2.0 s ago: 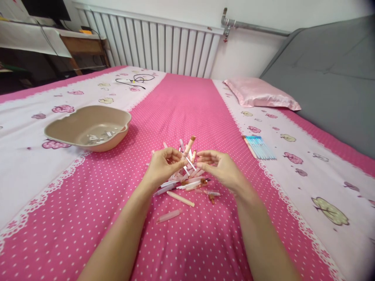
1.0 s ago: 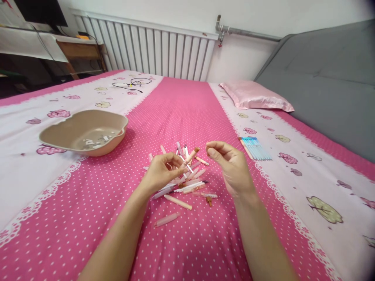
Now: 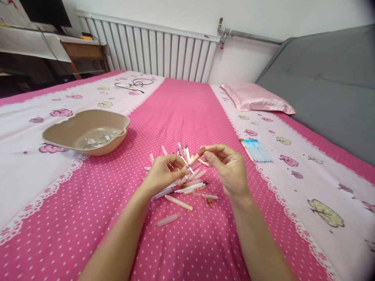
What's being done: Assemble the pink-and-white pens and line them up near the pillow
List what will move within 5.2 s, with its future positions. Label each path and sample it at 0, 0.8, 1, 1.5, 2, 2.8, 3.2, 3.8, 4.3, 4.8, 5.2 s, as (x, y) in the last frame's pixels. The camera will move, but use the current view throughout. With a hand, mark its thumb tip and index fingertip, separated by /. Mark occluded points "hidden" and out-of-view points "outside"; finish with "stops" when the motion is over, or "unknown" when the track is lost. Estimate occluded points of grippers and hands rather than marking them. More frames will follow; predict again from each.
peach pen with brown top: (192, 161) (180, 152) (179, 152) (174, 149) (173, 147) (244, 135) (248, 146) (244, 147) stops
small brown pen topper: (202, 150) (180, 130) (176, 129) (164, 128) (161, 126) (250, 115) (248, 128) (242, 135) stops
left hand: (189, 171)/(185, 170) (187, 162)/(183, 160) (185, 160)/(181, 158) (183, 157)/(177, 156) (183, 157)/(176, 154) (184, 158)/(178, 155) (182, 159)/(178, 157) stops
right hand: (205, 154)/(206, 149) (187, 170)/(190, 159) (178, 178)/(182, 170) (179, 173)/(183, 169) (181, 168)/(184, 167) (242, 150)/(243, 149) (250, 156)/(249, 156) stops

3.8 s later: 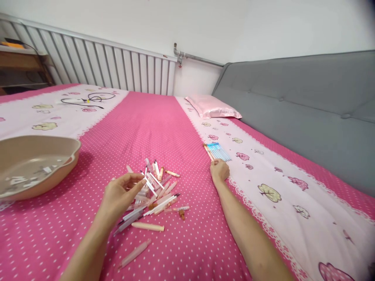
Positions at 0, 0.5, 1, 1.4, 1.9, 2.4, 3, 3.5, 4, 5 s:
left hand: (148, 181)/(144, 179) (148, 181)/(144, 180) (148, 181)/(145, 181) (149, 182)/(145, 181) (148, 181)/(144, 180) (90, 211)/(79, 201) (68, 263)/(56, 241) (78, 253)/(62, 235) (94, 244)/(65, 234) unknown
right hand: (215, 162)/(213, 162) (215, 162)/(213, 163) (215, 162)/(214, 162) (215, 161)/(215, 163) (215, 162)/(218, 161) (216, 189)/(217, 185) (216, 203)/(215, 196) stops

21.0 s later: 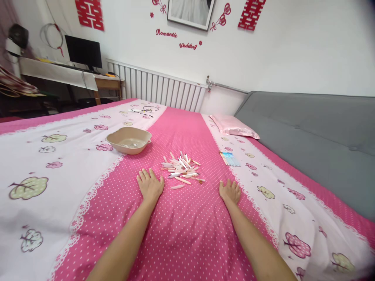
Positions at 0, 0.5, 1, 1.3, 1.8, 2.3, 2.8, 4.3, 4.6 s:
translucent pink pen barrel: hidden hidden hidden hidden (180, 166) (180, 168) (180, 166) (183, 152) (183, 152)
thin white pen refill: hidden hidden (188, 162) (188, 162) (188, 162) (188, 162) (188, 160) (196, 146) (195, 146)
left hand: (161, 177)/(149, 169) (162, 165)/(150, 164) (175, 146)/(164, 145) (183, 146)/(174, 143) (177, 156)/(179, 158) (175, 166)/(179, 167) (175, 165)/(177, 165) (183, 152)/(183, 155) (183, 153)/(183, 155)
right hand: (222, 182)/(230, 180) (222, 181)/(230, 179) (206, 158)/(211, 158) (190, 152)/(194, 148) (196, 156)/(195, 153) (193, 165)/(192, 164) (195, 160)/(192, 159) (203, 143)/(202, 142) (203, 142)/(202, 143)

